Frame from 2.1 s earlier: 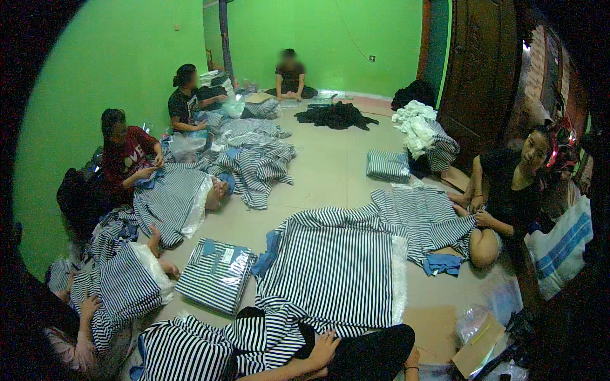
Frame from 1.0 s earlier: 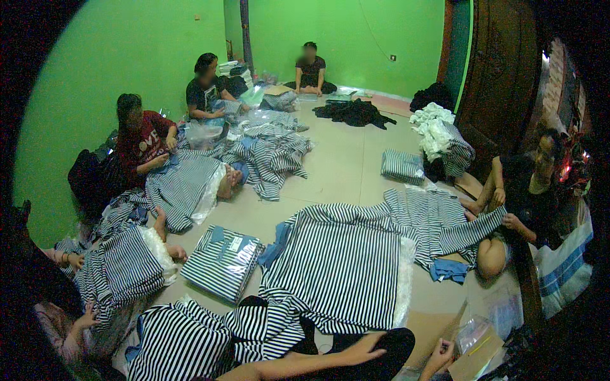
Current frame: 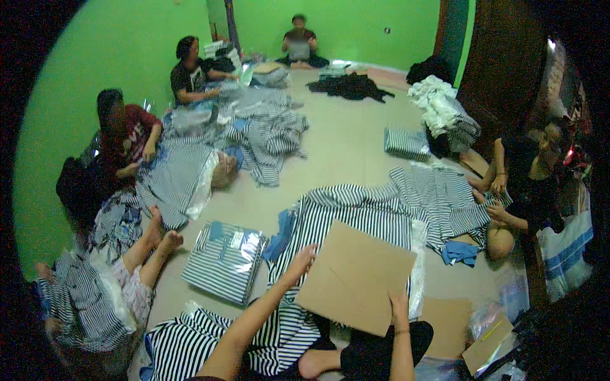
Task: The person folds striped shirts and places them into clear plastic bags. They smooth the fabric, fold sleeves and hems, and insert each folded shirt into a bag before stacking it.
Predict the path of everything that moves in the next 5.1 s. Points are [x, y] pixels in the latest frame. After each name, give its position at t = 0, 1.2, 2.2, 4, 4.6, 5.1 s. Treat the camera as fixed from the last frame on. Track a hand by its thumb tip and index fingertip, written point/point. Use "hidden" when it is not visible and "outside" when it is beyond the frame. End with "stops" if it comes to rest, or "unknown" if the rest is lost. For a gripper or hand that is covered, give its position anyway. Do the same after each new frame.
brown cardboard sheet: [356, 276] [328, 252] [322, 245] [341, 235] stops
striped shirt with blue collar: [348, 219] [380, 254] [367, 269] [343, 270] [352, 277] [351, 276]
left hand: [313, 255]/[315, 250] [288, 221]/[286, 216] [295, 270]/[302, 242] [289, 257]/[296, 246] [288, 265]/[288, 252] [284, 259]/[285, 249]
right hand: [390, 293]/[398, 283] [358, 259]/[361, 253] [426, 338]/[428, 335] [336, 221]/[342, 211] [395, 313]/[397, 305] [408, 290]/[410, 286]

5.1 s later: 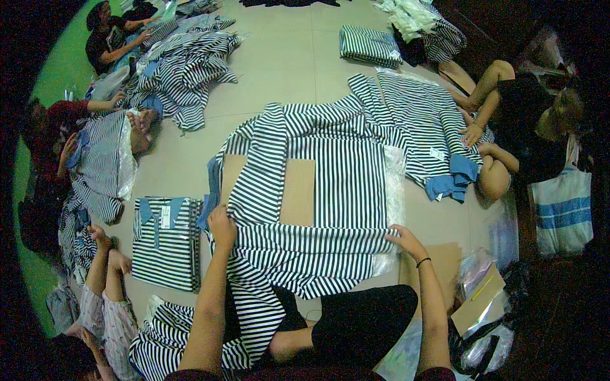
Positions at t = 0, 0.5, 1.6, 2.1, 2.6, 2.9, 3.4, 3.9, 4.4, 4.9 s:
striped shirt with blue collar: [313, 224] [312, 228] [318, 207] [314, 199] [314, 208] [311, 204] [307, 212] [310, 212] [305, 212] [302, 207]
left hand: [228, 218]/[226, 206] [225, 229]/[223, 224] [236, 227]/[230, 214] [235, 229]/[231, 223] [233, 222]/[232, 214] [231, 220]/[229, 217] [223, 224]/[226, 223] [257, 223]/[254, 205] [276, 208]/[263, 187] [262, 202]/[253, 185]
right hand: [385, 238]/[388, 231] [385, 252]/[383, 238] [307, 150]/[310, 143] [293, 118]/[292, 117] [384, 214]/[387, 212] [371, 222]/[383, 219] [384, 219]/[390, 204] [361, 236]/[365, 224] [318, 123]/[323, 131] [320, 252]/[314, 250]

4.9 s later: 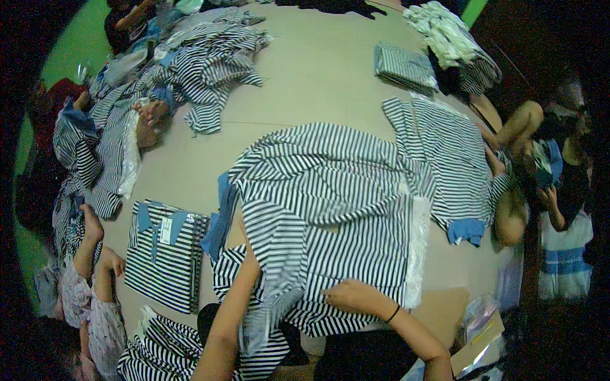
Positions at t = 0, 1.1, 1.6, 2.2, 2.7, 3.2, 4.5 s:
striped shirt with blue collar: [322, 243] [324, 230] [323, 237] [326, 239] [314, 259] [324, 272] [333, 274]
left hand: [276, 226]/[268, 206] [272, 206]/[271, 188] [323, 225]/[326, 217] [323, 229]/[324, 219] [292, 352]/[277, 339] [281, 355]/[281, 349] [275, 349]/[272, 341]
right hand: [337, 295]/[330, 291] [393, 231]/[392, 215] [337, 233]/[332, 230] [458, 296]/[466, 290] [324, 335]/[325, 321] [288, 356]/[287, 342] [305, 352]/[305, 345]

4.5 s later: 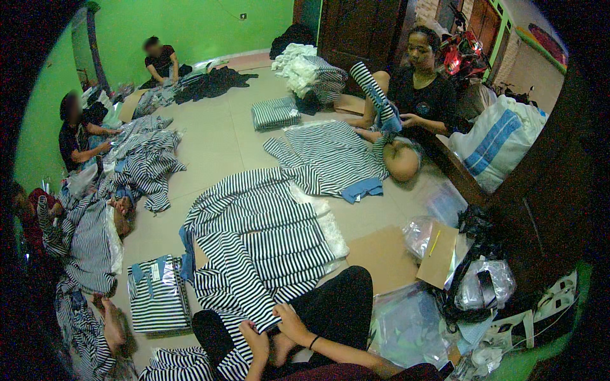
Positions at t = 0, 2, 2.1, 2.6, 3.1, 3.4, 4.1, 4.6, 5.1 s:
striped shirt with blue collar: [265, 252] [250, 250] [246, 250] [252, 243] [252, 242] [250, 241] [249, 244] [252, 250] [260, 251]
left hand: [261, 333]/[253, 325] [260, 331]/[261, 330] [238, 311]/[242, 304] [213, 230]/[218, 233] [211, 226]/[207, 230] [211, 224]/[202, 220] [223, 271]/[219, 273] [230, 272]/[221, 262] [307, 281]/[307, 280]
right hand: [279, 321]/[275, 313] [282, 331]/[276, 323] [265, 307]/[261, 301] [226, 222]/[226, 212] [225, 218]/[227, 209] [220, 227]/[216, 218] [216, 226]/[219, 219] [233, 264]/[225, 252] [311, 214]/[312, 206]

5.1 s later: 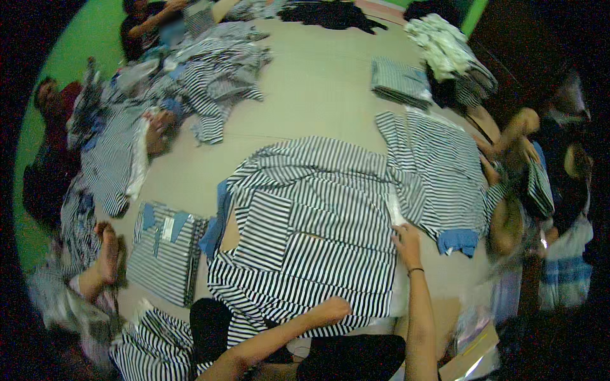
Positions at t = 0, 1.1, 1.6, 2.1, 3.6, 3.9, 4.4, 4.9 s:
striped shirt with blue collar: [310, 246] [277, 246] [289, 232] [282, 239] [277, 240] stops
left hand: [343, 312]/[343, 311] [252, 285]/[251, 276] [245, 263]/[253, 254] [229, 226]/[229, 227] [248, 351]/[248, 348] [226, 380]/[228, 376] outside [233, 306]/[230, 301]
right hand: [392, 236]/[397, 227] [269, 197]/[277, 193] [262, 274]/[272, 251] [255, 284]/[257, 257] [286, 309]/[285, 302] [309, 294]/[312, 291] [288, 333]/[293, 329] [281, 288]/[282, 284]

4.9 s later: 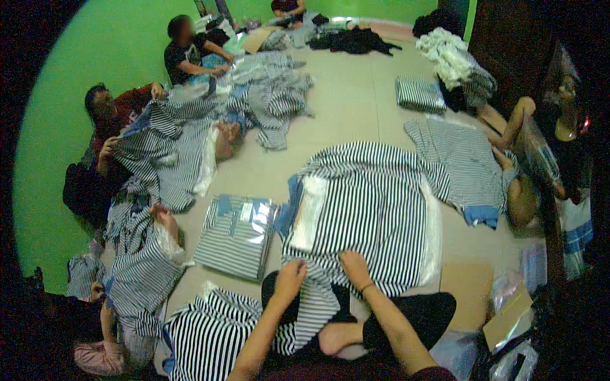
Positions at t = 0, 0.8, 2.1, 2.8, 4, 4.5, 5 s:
striped shirt with blue collar: [339, 217] [343, 221] [345, 215] [358, 230] [366, 236] [365, 264] [381, 280]
left hand: [307, 270]/[303, 267] [321, 250]/[328, 237] [324, 183]/[323, 175] [361, 247]/[362, 239] [350, 243]/[346, 235] [360, 325]/[376, 317] [379, 331]/[395, 318]
right hand: [343, 261]/[343, 258] [326, 267]/[323, 268] [350, 252]/[349, 253] [368, 244]/[364, 240] [370, 262]/[362, 259] [379, 299]/[372, 278] [389, 321]/[388, 292]

